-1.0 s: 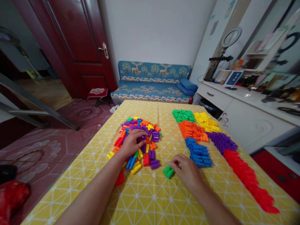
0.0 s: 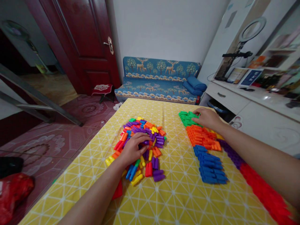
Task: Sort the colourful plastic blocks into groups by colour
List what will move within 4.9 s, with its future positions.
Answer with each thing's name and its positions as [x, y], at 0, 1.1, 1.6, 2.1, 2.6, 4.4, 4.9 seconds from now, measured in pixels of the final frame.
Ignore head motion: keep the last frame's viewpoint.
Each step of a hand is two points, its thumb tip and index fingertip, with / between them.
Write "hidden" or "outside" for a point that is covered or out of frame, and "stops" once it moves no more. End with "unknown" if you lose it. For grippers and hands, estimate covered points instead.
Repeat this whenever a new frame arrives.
purple block cluster: [160, 141] [160, 141] [159, 143] [158, 147] [152, 146] [226, 136] [226, 138]
left hand: [147, 146]/[152, 141] [147, 146]/[153, 140] [147, 147]/[153, 139] [153, 153]/[157, 143] [151, 151]/[147, 150] [151, 151]/[153, 152] [151, 151]/[152, 152]
right hand: [193, 119]/[193, 116] [182, 122]/[179, 121] [162, 151]/[155, 141] [158, 150]/[159, 148] [154, 154]/[159, 144] [231, 137]/[224, 135] [232, 137]/[223, 134]

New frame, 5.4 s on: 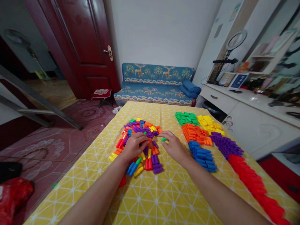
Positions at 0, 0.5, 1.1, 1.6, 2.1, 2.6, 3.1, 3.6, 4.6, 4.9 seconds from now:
purple block cluster: [150, 134] [153, 136] [156, 148] [155, 147] [162, 144] [236, 133] [225, 131] hidden hidden hidden
orange block cluster: hidden hidden hidden hidden [158, 130] [158, 130] [158, 130] [158, 130] [150, 128] [147, 135]
left hand: [148, 141]/[150, 141] [151, 147]/[151, 133] [153, 151]/[156, 140] [150, 146]/[156, 141] [150, 146]/[153, 144] [150, 145]/[153, 144] [150, 145]/[152, 145] [150, 145]/[152, 144] [147, 140]/[147, 127] [147, 142]/[146, 129]
right hand: [164, 141]/[158, 136] [154, 139]/[150, 135] [154, 150]/[156, 148] [153, 150]/[153, 143] [162, 145]/[161, 141] [229, 128]/[229, 127] [218, 133]/[217, 130] [220, 127]/[219, 130] [147, 128]/[147, 126] [150, 136]/[148, 130]

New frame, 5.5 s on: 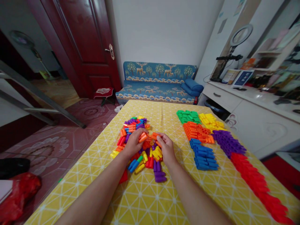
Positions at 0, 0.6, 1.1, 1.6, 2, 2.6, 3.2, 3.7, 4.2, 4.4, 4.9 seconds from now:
orange block cluster: [151, 137] [147, 143] [147, 142] [145, 144] [145, 144] [204, 127] hidden hidden hidden hidden hidden
yellow block cluster: [157, 153] [157, 153] [157, 153] [157, 153] [157, 153] [157, 153] [157, 153] [158, 142] [165, 140] [176, 134] [220, 114]
left hand: [144, 138]/[148, 135] [145, 134]/[146, 132] [145, 135]/[148, 129] [142, 133]/[147, 130] [144, 134]/[149, 132] [145, 134]/[150, 132] [144, 133]/[149, 133] [153, 147]/[155, 139] [153, 146]/[155, 139] stops
right hand: [158, 136]/[156, 134] [148, 144]/[148, 135] [147, 146]/[146, 133] [146, 147]/[144, 138] [146, 147]/[144, 140] [204, 129]/[201, 123] [178, 142]/[172, 137] [157, 147]/[158, 137] [163, 145]/[165, 136] [175, 138]/[177, 131] [220, 118]/[222, 113]

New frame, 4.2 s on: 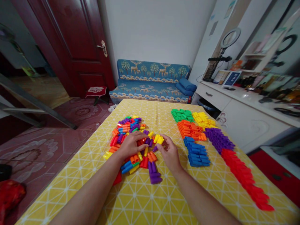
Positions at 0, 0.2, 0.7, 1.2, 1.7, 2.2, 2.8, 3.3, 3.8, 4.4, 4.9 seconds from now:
yellow block cluster: [158, 139] [169, 133] [212, 113] [207, 115] hidden hidden hidden hidden hidden hidden hidden
small yellow block piece: [151, 134] [151, 134] [151, 134] [151, 134] [151, 134] [151, 134] [151, 141] [150, 142] [211, 113] [208, 119] hidden
left hand: [148, 145]/[149, 138] [146, 145]/[149, 138] [147, 143]/[149, 138] [147, 142]/[149, 137] [147, 143]/[149, 137] [147, 142]/[149, 137] [148, 145]/[150, 136] [147, 144]/[149, 138] [145, 141]/[149, 136] stops
right hand: [158, 144]/[160, 135] [169, 137]/[172, 129] [211, 116]/[214, 111] [207, 117]/[207, 114] [205, 112]/[205, 113] [160, 137]/[153, 128] [153, 140]/[153, 137] [148, 146]/[148, 139] [208, 116]/[210, 113] [209, 121]/[207, 118] [162, 148]/[157, 142]

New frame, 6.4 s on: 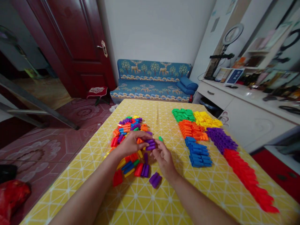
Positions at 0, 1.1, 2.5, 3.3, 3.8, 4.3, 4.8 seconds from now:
purple block cluster: [151, 145] [151, 152] [227, 135] [227, 135] [226, 135] [225, 134] [222, 132]
left hand: [150, 144]/[152, 139] [149, 138]/[151, 136] [144, 137]/[146, 137] stops
right hand: [153, 149]/[153, 139] [153, 157]/[152, 146] [229, 138]/[223, 131] [230, 138]/[225, 131] [228, 139]/[224, 131] [227, 138]/[224, 131] [224, 133]/[220, 129]

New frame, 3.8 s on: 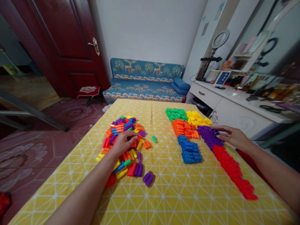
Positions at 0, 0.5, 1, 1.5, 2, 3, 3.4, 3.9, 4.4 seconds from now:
purple block cluster: [215, 133] [214, 131] [211, 129] [209, 129] hidden hidden hidden hidden hidden
left hand: [138, 137]/[139, 137] [137, 137]/[139, 137] [137, 137]/[139, 137] [137, 137]/[139, 137] [137, 137]/[139, 137] [137, 136]/[139, 137] [136, 133]/[135, 140] [124, 130]/[123, 125] unknown
right hand: [216, 136]/[213, 129] [215, 135]/[212, 128] [213, 131]/[210, 126] [214, 131]/[211, 126] [197, 129]/[194, 125] [159, 146]/[157, 139] [160, 145]/[157, 139] [159, 145]/[157, 140] [153, 143]/[158, 132]

